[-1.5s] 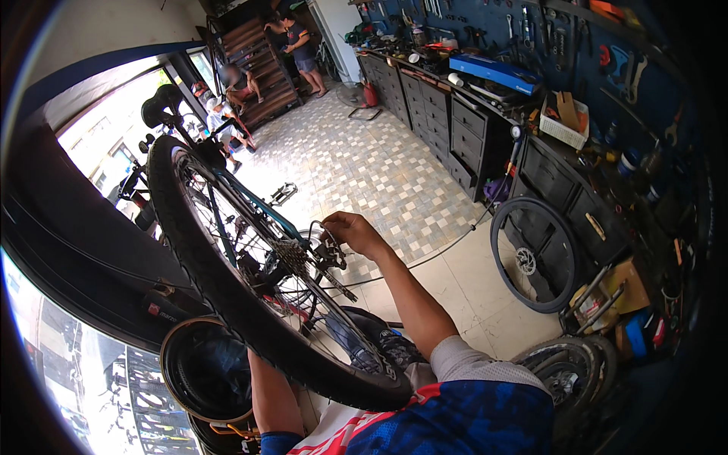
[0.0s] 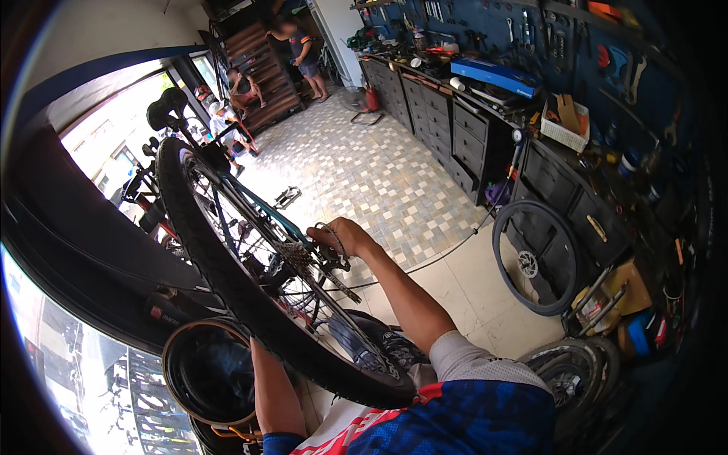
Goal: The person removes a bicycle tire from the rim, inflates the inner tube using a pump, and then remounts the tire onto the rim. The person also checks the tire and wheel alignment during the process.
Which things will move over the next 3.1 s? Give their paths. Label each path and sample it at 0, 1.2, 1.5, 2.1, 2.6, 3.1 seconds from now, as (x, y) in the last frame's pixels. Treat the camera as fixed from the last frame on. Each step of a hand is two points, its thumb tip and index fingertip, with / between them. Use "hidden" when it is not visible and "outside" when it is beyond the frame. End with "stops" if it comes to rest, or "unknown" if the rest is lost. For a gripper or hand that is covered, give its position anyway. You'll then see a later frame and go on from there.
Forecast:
bicycle rear wheel with black knobby tire: (279, 271) (303, 265) (306, 257) (315, 248) (327, 240) (330, 238)
left hand: (237, 273)/(248, 269) (249, 271)/(262, 280) (248, 289)/(256, 283) (277, 306)/(275, 301) (283, 304)/(280, 302) (286, 303)/(283, 303)
right hand: (309, 234)/(323, 247) (324, 237)/(326, 240) (324, 233)/(330, 232) (327, 232)/(323, 225) (334, 219)/(338, 219) (334, 219)/(333, 221)

